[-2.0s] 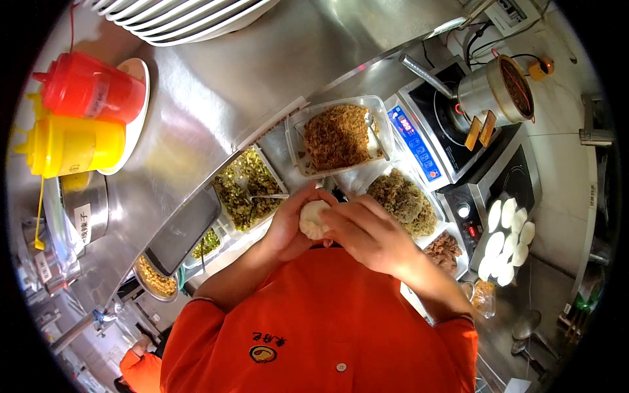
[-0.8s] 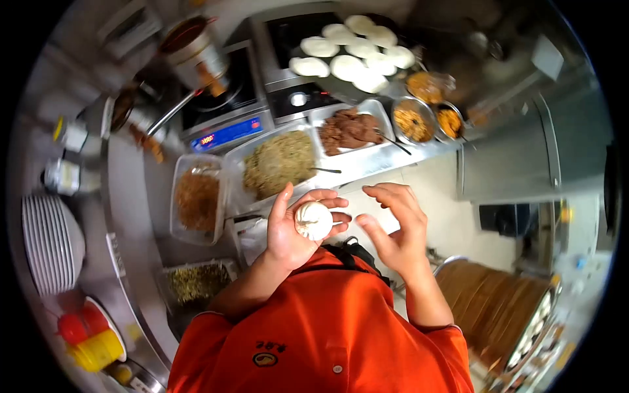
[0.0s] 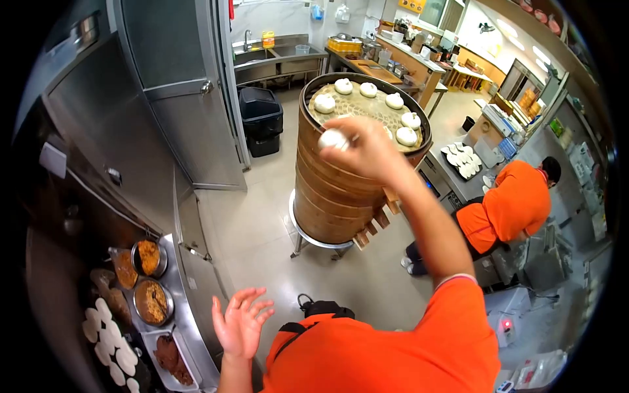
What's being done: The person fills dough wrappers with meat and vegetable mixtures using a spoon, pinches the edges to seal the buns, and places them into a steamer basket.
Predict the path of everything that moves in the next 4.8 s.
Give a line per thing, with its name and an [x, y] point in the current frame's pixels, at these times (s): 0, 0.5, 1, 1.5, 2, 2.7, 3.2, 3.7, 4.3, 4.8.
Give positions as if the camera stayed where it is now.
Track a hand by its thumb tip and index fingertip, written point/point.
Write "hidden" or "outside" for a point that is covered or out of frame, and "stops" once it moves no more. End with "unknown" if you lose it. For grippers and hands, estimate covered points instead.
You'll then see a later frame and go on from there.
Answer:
white pleated bun: [333, 141] [360, 99] [435, 120] [404, 129] [331, 115] [331, 115] [337, 114] [333, 104] stops
left hand: [213, 294]/[251, 288] [248, 218]/[260, 220] [320, 100]/[336, 83] [321, 103]/[337, 95] [327, 77]/[334, 69] [347, 124]/[361, 118] [337, 112]/[350, 106] [336, 97]/[343, 87] [334, 97]/[339, 89] [337, 87]/[341, 74]
right hand: [325, 150]/[328, 126] [357, 94]/[358, 84] [419, 103]/[423, 97] [386, 100]/[392, 95] [347, 97]/[351, 84] [380, 128]/[382, 116] [389, 124]/[394, 111] [409, 122]/[414, 115] [402, 132]/[403, 118] [404, 115]/[410, 104]

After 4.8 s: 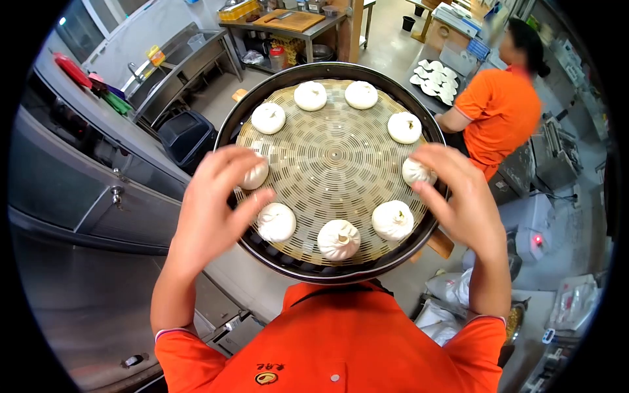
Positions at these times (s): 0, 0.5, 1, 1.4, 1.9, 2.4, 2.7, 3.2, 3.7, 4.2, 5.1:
white pleated bun: [392, 220] [389, 227] [393, 223] [393, 223] [393, 223] [393, 223] [393, 223] [397, 227] stops
left hand: [265, 189]/[254, 150] [286, 238]/[294, 213] [318, 232]/[317, 200] [302, 327]/[293, 319] [305, 374]/[301, 370] [309, 379]/[306, 376] [316, 369]/[313, 365] [335, 353]/[332, 349] [342, 354]/[338, 350] [332, 362]/[328, 358] [290, 380]/[285, 376]
right hand: [420, 183]/[424, 150] [392, 243]/[382, 212] [422, 254]/[425, 235] [356, 240]/[357, 229] [356, 229]/[347, 223] [352, 213]/[343, 193] [434, 179]/[422, 157] [417, 218]/[414, 208] [419, 216]/[416, 212] [426, 322]/[426, 312] [273, 205]/[263, 166]

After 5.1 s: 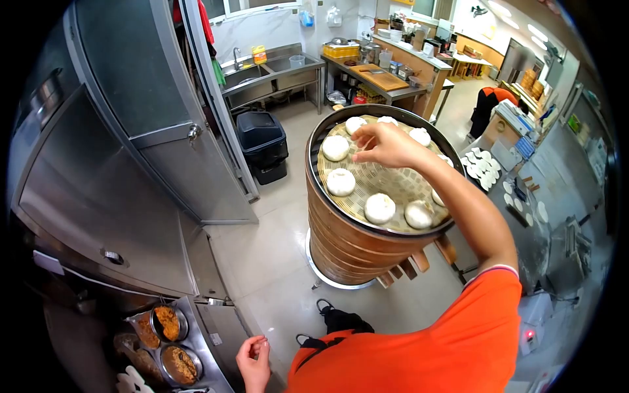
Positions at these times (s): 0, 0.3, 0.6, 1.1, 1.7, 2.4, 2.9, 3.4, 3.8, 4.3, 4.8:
white pleated bun: [341, 182] [341, 182] [341, 182] [347, 184] [344, 153] [335, 156] [335, 156] [344, 144] [352, 183] hidden hidden
white pleated bun: [335, 147] [332, 147] [341, 142] [395, 141] [355, 173] [360, 182] [351, 179] [351, 179] [351, 179] hidden hidden
left hand: [266, 341]/[263, 336] [278, 307]/[276, 303] [291, 278]/[287, 273] [350, 184]/[363, 166] [344, 158]/[351, 144] [355, 192]/[376, 173] [358, 152]/[361, 135] [355, 149]/[351, 133] [347, 191]/[351, 176] [198, 371]/[181, 366] outside
right hand: [355, 156]/[356, 137] [332, 158]/[327, 128] [349, 147]/[333, 125] [394, 150]/[390, 125] [360, 182]/[348, 159] [440, 197]/[437, 175] [448, 224]/[445, 204] [415, 285]/[397, 272] [346, 328]/[330, 323] [277, 370]/[279, 371] outside

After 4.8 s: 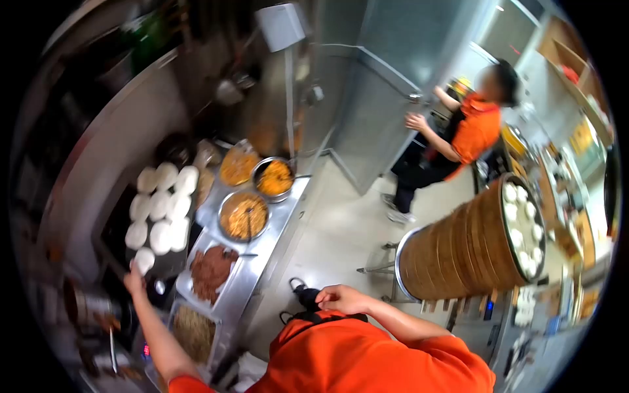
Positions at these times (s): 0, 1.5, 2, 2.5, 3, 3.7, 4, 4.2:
round dough wrapper: [143, 262] [237, 360] outside outside outside [215, 390] [219, 388] [219, 386]
metal spoon: [216, 325] [216, 325] [216, 325] [216, 325] [216, 325] [203, 329] [188, 333] [179, 333]
left hand: [134, 255]/[139, 266] [225, 366]/[226, 364] outside outside outside outside/[199, 382] outside/[202, 382] [210, 392]/[202, 379]
right hand: [321, 304]/[318, 300] [226, 350]/[227, 351] outside outside [204, 389]/[204, 387] [207, 330]/[212, 327] [188, 325]/[188, 323] [186, 328]/[180, 326]

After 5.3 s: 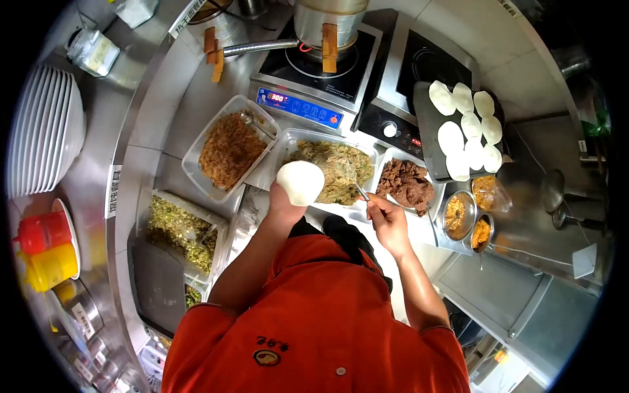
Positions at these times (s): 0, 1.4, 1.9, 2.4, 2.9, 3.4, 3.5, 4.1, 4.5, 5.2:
round dough wrapper: [300, 183] [332, 174] [328, 172] [289, 177] [280, 192] [302, 180] [315, 179] [328, 185] [325, 189] [308, 186]
metal spoon: [358, 188] [341, 190] [349, 186] [339, 188] [332, 200] [354, 190] [345, 186] [338, 206] [337, 208] [359, 195]
left hand: [283, 171]/[300, 162] [315, 150]/[340, 153] [314, 153]/[336, 150] [272, 165]/[288, 158] [264, 178]/[279, 170] [290, 166]/[303, 158] [303, 162]/[317, 154] [307, 162]/[327, 161] [311, 164]/[328, 164] [292, 170]/[308, 164]
right hand: [368, 203]/[359, 201] [361, 203]/[350, 206] [371, 202]/[358, 206] [360, 204]/[355, 194] [353, 211]/[348, 206] [370, 206]/[361, 199] [366, 208]/[361, 195] [355, 225]/[345, 229] [356, 224]/[346, 229] [378, 212]/[369, 207]

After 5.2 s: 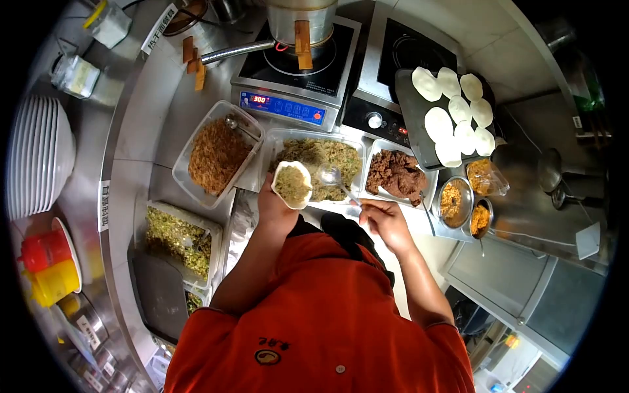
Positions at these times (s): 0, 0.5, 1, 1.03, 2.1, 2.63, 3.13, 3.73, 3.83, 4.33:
round dough wrapper: [292, 185] [297, 200] [305, 214] [304, 214] [303, 227] [301, 228] [297, 231] [295, 230] [292, 229] [290, 232]
metal spoon: [344, 190] hidden hidden hidden [356, 212] stops
left hand: [275, 170]/[290, 163] [280, 181]/[300, 174] [290, 193]/[308, 190] [288, 194]/[307, 190] [295, 202]/[307, 203] [294, 205]/[308, 205] [301, 218]/[307, 208] [292, 204]/[304, 211] [290, 202]/[302, 212] [293, 212]/[300, 216]
right hand: [365, 205]/[356, 201] [327, 208]/[327, 199] [326, 210]/[325, 202] [326, 210]/[326, 203] [324, 221]/[323, 203] [320, 223]/[318, 216] [316, 231]/[313, 221] [309, 232]/[306, 219] [308, 231]/[304, 218] [306, 234]/[306, 225]

